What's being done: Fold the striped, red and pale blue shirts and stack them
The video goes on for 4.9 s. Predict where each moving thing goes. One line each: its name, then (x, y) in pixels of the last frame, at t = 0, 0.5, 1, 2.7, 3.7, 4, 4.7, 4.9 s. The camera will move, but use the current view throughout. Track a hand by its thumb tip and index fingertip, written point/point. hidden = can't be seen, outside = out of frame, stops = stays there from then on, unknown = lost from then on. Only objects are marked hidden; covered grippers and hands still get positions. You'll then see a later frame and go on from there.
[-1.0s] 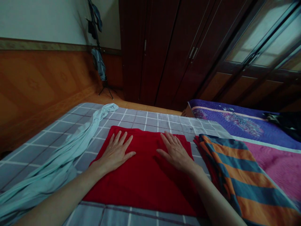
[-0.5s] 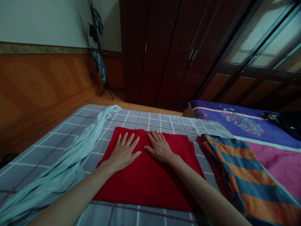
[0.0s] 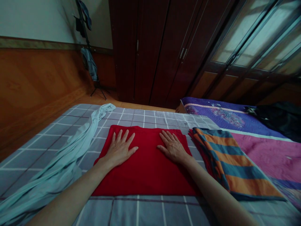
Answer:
red shirt: (146, 160) (146, 160) (146, 160) hidden (126, 154) stops
left hand: (137, 147)/(134, 134) (134, 147)/(132, 134) (135, 147)/(133, 134) (98, 138)/(98, 133) (113, 136)/(113, 128) (108, 137)/(111, 127) (107, 135)/(109, 128) (107, 135)/(109, 128)
right hand: (158, 145)/(161, 133) (131, 146)/(133, 133) (168, 149)/(171, 137) unknown

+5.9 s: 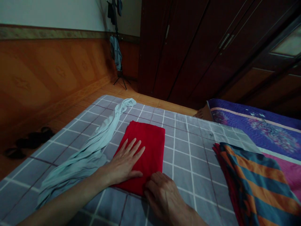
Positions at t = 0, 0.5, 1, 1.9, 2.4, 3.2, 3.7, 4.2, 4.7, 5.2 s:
left hand: (142, 173)/(146, 147) (143, 189)/(147, 154) (143, 192)/(158, 181) (143, 181)/(144, 152) (144, 181)/(145, 152) (145, 180)/(144, 151) (149, 145)/(145, 128) (140, 137)/(137, 125) stops
right hand: (151, 194)/(147, 197) (147, 170)/(149, 150) (147, 144)/(148, 132) (131, 130)/(132, 121) (124, 131)/(125, 123) (150, 130)/(156, 121) (137, 143)/(138, 130) (145, 135)/(149, 125) (132, 141)/(137, 129) (152, 143)/(161, 131)

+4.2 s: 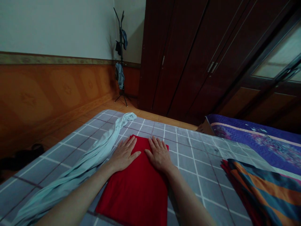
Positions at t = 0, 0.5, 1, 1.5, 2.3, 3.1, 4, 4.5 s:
right hand: (145, 150)/(149, 139) (132, 156)/(137, 143) (153, 159)/(162, 145) (135, 186)/(145, 158) (145, 218)/(141, 200) outside/(145, 198) (157, 197)/(164, 173) (166, 195)/(167, 171)

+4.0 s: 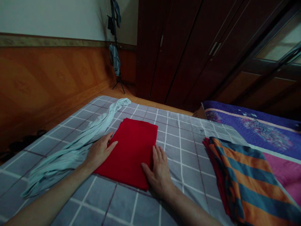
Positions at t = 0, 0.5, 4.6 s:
red shirt: (132, 152) (130, 151) (244, 156)
left hand: (116, 141)/(113, 133) (118, 141)/(113, 146) (122, 135)/(124, 131)
right hand: (145, 164)/(152, 147) (151, 162)/(154, 145) unknown

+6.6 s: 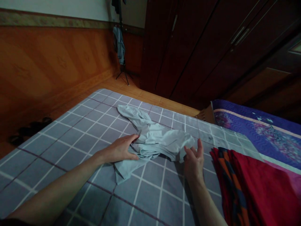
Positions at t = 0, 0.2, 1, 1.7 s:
pale blue shirt: (150, 141) (148, 142) (152, 140) (155, 145)
left hand: (136, 159)/(140, 138) (133, 153)/(142, 138) (128, 146)/(138, 144) (141, 154)/(146, 151)
right hand: (185, 147)/(198, 138) (166, 155)/(169, 142) (181, 150)/(178, 149) (154, 164)/(151, 169)

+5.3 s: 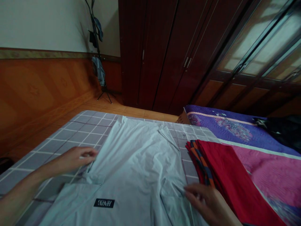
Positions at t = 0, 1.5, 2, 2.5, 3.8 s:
pale blue shirt: (134, 176) (137, 157) (139, 155) (138, 153) (134, 162)
left hand: (97, 160)/(100, 160) (116, 119)/(118, 114) (119, 119)/(121, 117) (116, 118)/(118, 114) (112, 126)/(110, 120)

